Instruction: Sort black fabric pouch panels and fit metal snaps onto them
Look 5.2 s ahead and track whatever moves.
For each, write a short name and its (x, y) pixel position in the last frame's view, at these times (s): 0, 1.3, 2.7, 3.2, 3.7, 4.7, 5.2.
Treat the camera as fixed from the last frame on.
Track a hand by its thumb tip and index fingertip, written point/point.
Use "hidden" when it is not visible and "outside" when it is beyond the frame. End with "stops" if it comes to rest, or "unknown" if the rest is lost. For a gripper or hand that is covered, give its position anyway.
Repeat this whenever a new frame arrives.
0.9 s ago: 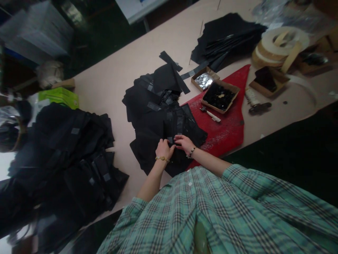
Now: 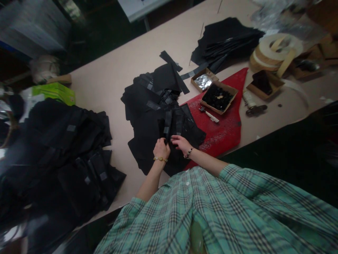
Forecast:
black fabric pouch panel: (153, 145) (24, 187) hidden hidden hidden hidden hidden
bunch of black fabric pouch panels: hidden (157, 141) (154, 140) (141, 138) (154, 139) stops
left hand: (167, 143)/(164, 138) (42, 188)/(15, 179) (173, 140)/(168, 135) (127, 136)/(123, 128) (175, 133)/(174, 131) (170, 136)/(173, 132) (171, 133)/(169, 132)
right hand: (173, 142)/(172, 137) (182, 136)/(183, 131) (175, 135)/(176, 133) (177, 135)/(177, 132) (181, 134)/(180, 131) (183, 135)/(184, 130) (172, 145)/(170, 142)

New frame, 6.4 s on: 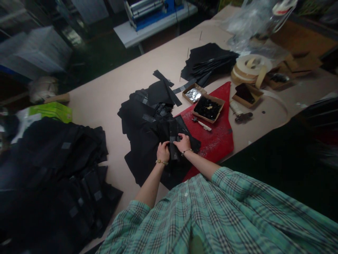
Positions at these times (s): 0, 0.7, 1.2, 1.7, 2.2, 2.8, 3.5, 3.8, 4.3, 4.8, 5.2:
bunch of black fabric pouch panels: (152, 150) (141, 148) (151, 153) (150, 151) (150, 150) (147, 150) (147, 149) (147, 148) (24, 210) (51, 212) (51, 212)
bunch of black fabric pouch panels: hidden hidden hidden hidden hidden hidden hidden hidden (159, 154) (152, 152) (135, 146)
left hand: (166, 146)/(169, 142) (129, 146)/(120, 137) (156, 149)/(158, 145) unknown
right hand: (174, 142)/(178, 135) (177, 148)/(177, 140) (179, 146)/(181, 140) (169, 149)/(169, 142) (172, 144)/(172, 136) (173, 150)/(171, 145) (166, 145)/(167, 141) (158, 144)/(158, 144) (178, 143)/(177, 140) (176, 141)/(176, 141) (178, 143)/(177, 139)

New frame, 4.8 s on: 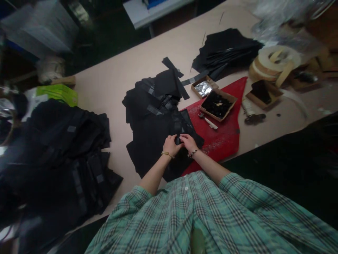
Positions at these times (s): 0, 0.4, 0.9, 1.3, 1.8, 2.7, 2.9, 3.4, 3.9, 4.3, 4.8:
bunch of black fabric pouch panels: (154, 145) (138, 137) (155, 143) (155, 141) (155, 141) (148, 144) (125, 139) (148, 146) (147, 146) (146, 147) (144, 147)
left hand: (182, 144)/(177, 136) (125, 138)/(120, 126) (170, 137)/(171, 133) (177, 136)/(175, 132) (176, 137)/(175, 132) (148, 135)/(146, 135) (112, 134)/(100, 126) (167, 146)/(159, 141) (160, 147)/(157, 141) (157, 153)/(156, 142) (153, 143)/(151, 136)
right hand: (180, 136)/(180, 135) (181, 139)/(181, 134) (184, 139)/(186, 132) (185, 137)/(186, 133) (183, 136)/(184, 132) (174, 141)/(172, 136) (175, 130)/(173, 124) (168, 142)/(165, 138) (166, 148)/(163, 143) (163, 149)/(161, 145) (167, 143)/(166, 138)

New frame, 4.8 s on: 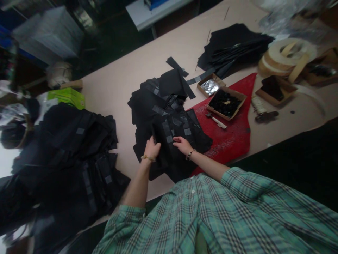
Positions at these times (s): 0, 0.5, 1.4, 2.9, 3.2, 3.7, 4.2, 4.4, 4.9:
bunch of black fabric pouch panels: (151, 148) (155, 149) (153, 146) (66, 194) stops
bunch of black fabric pouch panels: hidden hidden hidden (165, 144) (160, 151) (159, 139) (162, 144) (161, 144) (143, 142)
left hand: (160, 144)/(157, 137) (169, 145)/(164, 136) (170, 142)/(163, 135) (126, 156)/(123, 154) (166, 137)/(166, 138) (163, 139)/(165, 125) (185, 137)/(184, 136) (178, 137)/(177, 138) (137, 139)/(140, 130)
right hand: (173, 144)/(172, 139) (165, 144)/(163, 143) (167, 138)/(166, 134) (173, 120)/(175, 118) (171, 150)/(166, 144) (192, 145)/(195, 136) (188, 140)/(188, 137) (181, 148)/(177, 143) (181, 133)/(181, 127)

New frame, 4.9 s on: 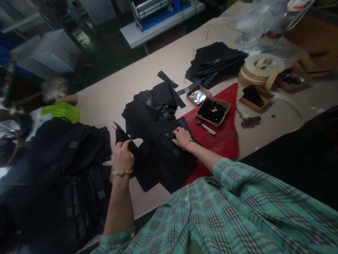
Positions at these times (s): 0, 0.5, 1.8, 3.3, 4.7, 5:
bunch of black fabric pouch panels: (135, 152) (152, 160) (150, 159) (142, 169) (149, 154) (150, 152)
left hand: (128, 149)/(132, 141) (174, 158)/(172, 156) (176, 161)/(174, 156) (128, 169)/(125, 163) (161, 142)/(160, 141) (173, 148)/(167, 139)
right hand: (173, 141)/(173, 134) (178, 155)/(178, 153) (175, 155)/(174, 152) (167, 141)/(164, 135) (178, 145)/(179, 141) (174, 151)/(168, 146)

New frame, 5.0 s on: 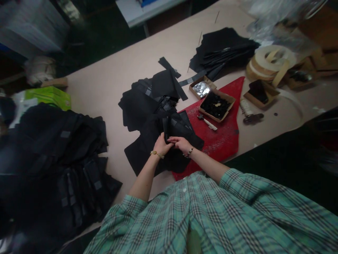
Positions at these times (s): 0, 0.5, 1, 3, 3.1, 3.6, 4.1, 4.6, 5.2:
bunch of black fabric pouch panels: (149, 146) (120, 147) (148, 152) hidden (64, 180) stops
stack of black fabric pouch panels: (181, 138) (181, 138) (181, 138) (181, 138) (181, 138) (166, 146) (164, 146) (165, 145) (116, 95)
left hand: (173, 142)/(168, 133) (117, 147)/(118, 139) (159, 145)/(155, 142) unknown
right hand: (174, 145)/(168, 140) (172, 146)/(171, 140) (161, 151)/(160, 149) (179, 130)/(184, 116) (179, 130)/(185, 116) (178, 133)/(182, 123) (180, 136)/(184, 125) (182, 137)/(186, 125) (146, 104)/(148, 91)

